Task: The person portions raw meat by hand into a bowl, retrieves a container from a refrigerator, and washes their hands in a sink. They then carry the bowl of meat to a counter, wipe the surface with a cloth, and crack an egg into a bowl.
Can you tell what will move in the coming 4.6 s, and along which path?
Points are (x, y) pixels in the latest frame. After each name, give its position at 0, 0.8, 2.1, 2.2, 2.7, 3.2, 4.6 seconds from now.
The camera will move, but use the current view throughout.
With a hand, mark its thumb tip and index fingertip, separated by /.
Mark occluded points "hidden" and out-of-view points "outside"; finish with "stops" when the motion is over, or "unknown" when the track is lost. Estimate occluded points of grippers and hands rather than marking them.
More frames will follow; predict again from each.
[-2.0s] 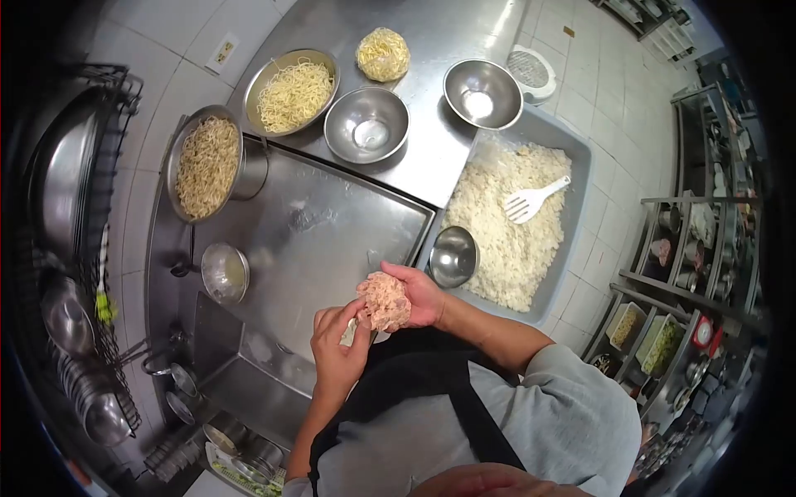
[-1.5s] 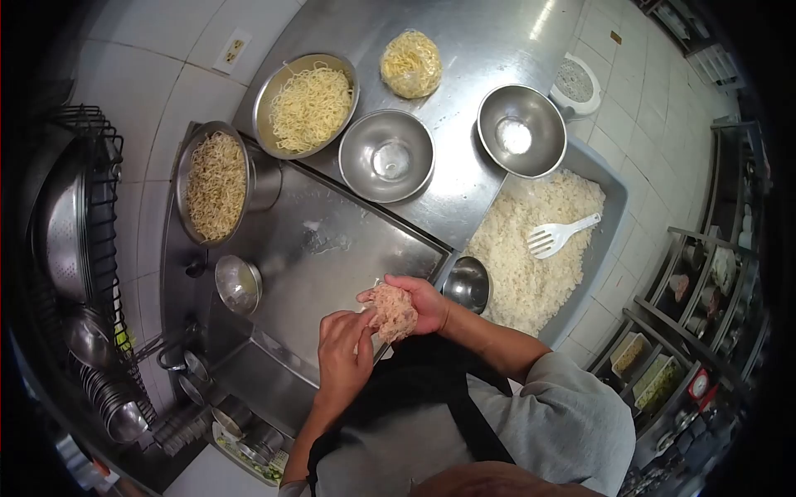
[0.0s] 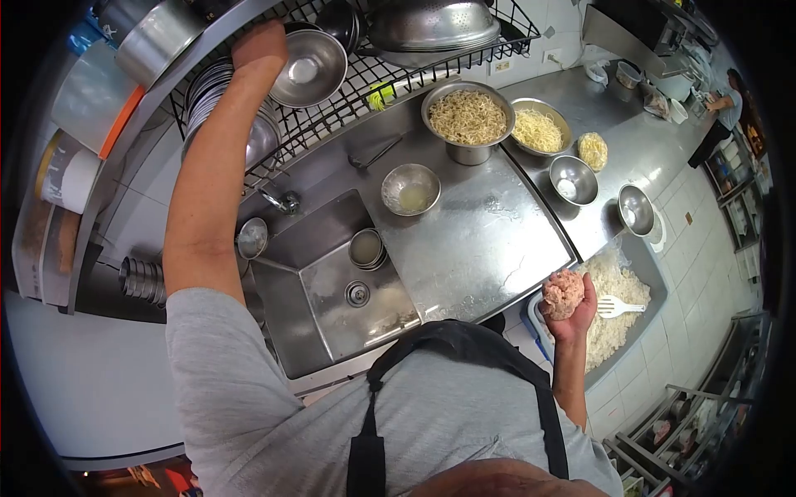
lump of raw pink meat: (563, 293) (557, 289) (481, 250) (477, 255) (441, 259) (433, 256) (456, 242)
small steel bowl: (305, 68) (319, 80) (487, 236) stops
left hand: (273, 38)/(276, 29) (292, 58)/(288, 54) (462, 214)/(496, 222) (470, 228)/(490, 231) (440, 248)/(446, 232) (426, 242)/(433, 231) (473, 250)/(470, 233)
right hand: (589, 275)/(568, 272) (582, 268)/(558, 267) (499, 247)/(487, 222) (494, 255)/(481, 232) (463, 259)/(460, 247) (456, 256)/(457, 243) (476, 237)/(472, 224)

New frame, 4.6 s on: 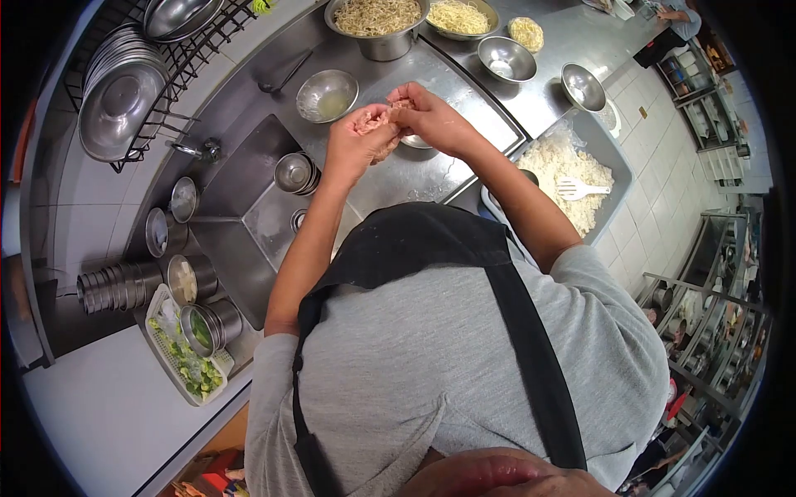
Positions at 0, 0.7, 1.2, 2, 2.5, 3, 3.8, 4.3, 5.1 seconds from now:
lump of raw pink meat: (373, 123) (318, 157) (337, 144) (337, 135) (344, 132) (335, 142) (357, 150) (364, 134) (332, 125)
left hand: (394, 126)/(389, 111) (303, 147)/(312, 136) (330, 145)/(334, 131) (364, 139)/(352, 125) (370, 136)/(358, 125) (346, 131)/(341, 122) (353, 154)/(359, 136) (368, 143)/(368, 121) (346, 123)/(334, 110)
right hand: (395, 112)/(389, 101) (427, 95)/(420, 93) (403, 122)/(411, 118) (362, 129)/(362, 121) (369, 119)/(367, 110) (402, 94)/(395, 90) (399, 133)/(395, 115) (383, 140)/(387, 126) (362, 127)/(365, 109)

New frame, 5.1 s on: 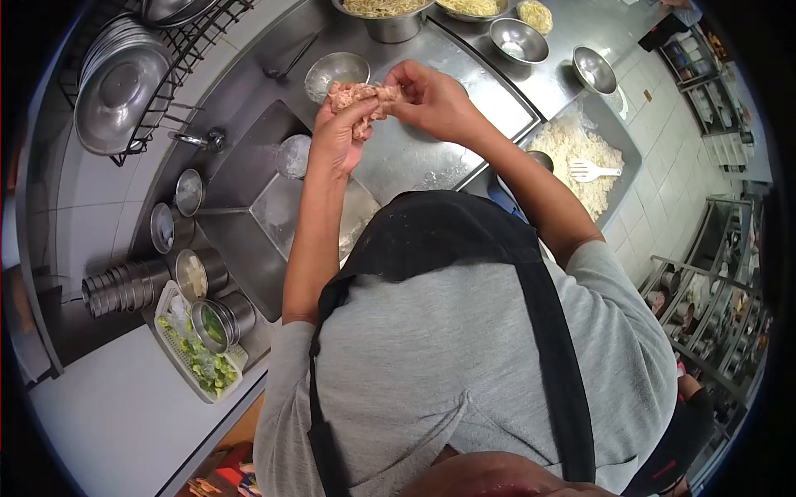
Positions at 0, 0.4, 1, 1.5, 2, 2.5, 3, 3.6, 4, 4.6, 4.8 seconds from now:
lump of raw pink meat: (357, 104) (345, 90) (340, 110) (364, 96) (349, 96) (323, 100) (359, 110) (378, 112) (335, 129) (330, 132) (332, 125)
left hand: (372, 101)/(358, 88) (357, 90)/(340, 78) (330, 114)/(324, 94) (362, 97)/(364, 74) (355, 91)/(345, 75) (327, 93)/(313, 78) (365, 105)/(360, 87) (385, 126)/(358, 72) (339, 126)/(339, 103) (318, 134)/(328, 117) (326, 134)/(335, 116)
right hand: (390, 106)/(392, 87) (419, 66)/(413, 66) (432, 89)/(423, 79) (388, 101)/(380, 76) (388, 98)/(382, 84) (418, 63)/(405, 62) (422, 71)/(409, 70) (378, 96)/(381, 95) (452, 65)/(437, 63) (465, 60)/(459, 68) (461, 60)/(454, 68)

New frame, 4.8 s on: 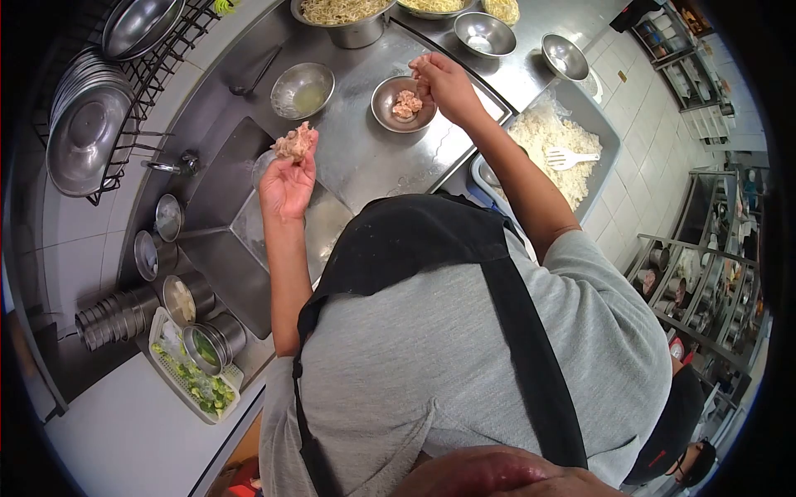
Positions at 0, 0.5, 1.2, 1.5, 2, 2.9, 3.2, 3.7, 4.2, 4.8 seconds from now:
lump of raw pink meat: (295, 143) (308, 128) (307, 118) (307, 117) (321, 112) (281, 140) (292, 127) (326, 133) (296, 119) (311, 121)
left hand: (289, 153)/(297, 132) (318, 139)/(313, 117) (307, 115)/(306, 103) (310, 117)/(309, 103) (331, 114)/(324, 101) (275, 133)/(277, 121) (289, 132)/(293, 113) (325, 120)/(334, 119) (311, 114)/(300, 103) (310, 118)/(309, 105)
right hand: (419, 62)/(413, 71) (335, 133)/(326, 112) (335, 107)/(327, 101) (347, 116)/(347, 111) (344, 117)/(330, 102) (409, 74)/(406, 79) (395, 116)/(400, 98) (337, 128)/(327, 109) (345, 89)/(340, 81) (339, 118)/(330, 95)

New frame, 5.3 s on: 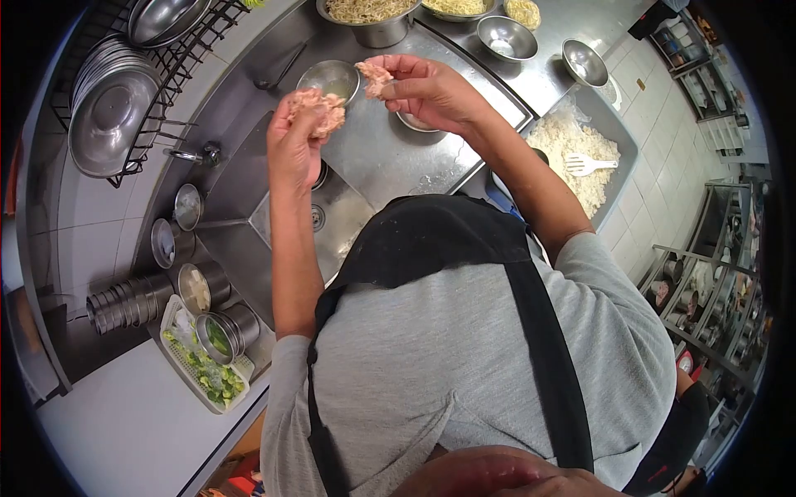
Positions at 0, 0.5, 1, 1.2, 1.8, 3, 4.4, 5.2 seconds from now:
lump of raw pink meat: (317, 112) (301, 131) (317, 119) (343, 113) (341, 101) (338, 115) (352, 110) (291, 157)
left hand: (316, 108)/(314, 94) (297, 128)/(296, 114) (316, 124)/(316, 101) (336, 127)/(337, 101) (353, 107)/(340, 91) (336, 121)/(340, 104) (339, 111)/(341, 94) (306, 156)/(290, 148)
right hand: (388, 83)/(369, 70) (437, 64)/(427, 70) (429, 105)/(422, 89) (386, 111)/(379, 92) (365, 92)/(364, 87) (422, 115)/(412, 94) (366, 114)/(365, 98) (339, 127)/(340, 128)

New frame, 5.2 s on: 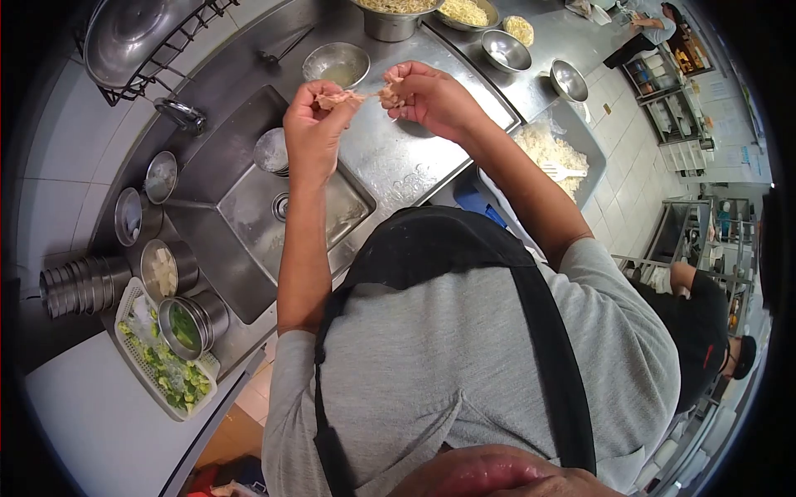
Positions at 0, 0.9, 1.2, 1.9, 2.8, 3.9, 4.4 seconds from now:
lump of raw pink meat: (337, 99) (348, 254) (335, 340) hidden hidden hidden outside
glass refrigerator door: hidden hidden hidden outside outside (139, 475) (138, 477)
left hand: (356, 100)/(339, 90) (342, 264)/(334, 255) (331, 354)/(322, 343) outside/(324, 484) outside outside outside
right hand: (394, 81)/(393, 83) (468, 63)/(460, 65) (426, 108)/(418, 93) (338, 481)/(329, 487) outside (170, 483)/(165, 480) (167, 486)/(162, 483)

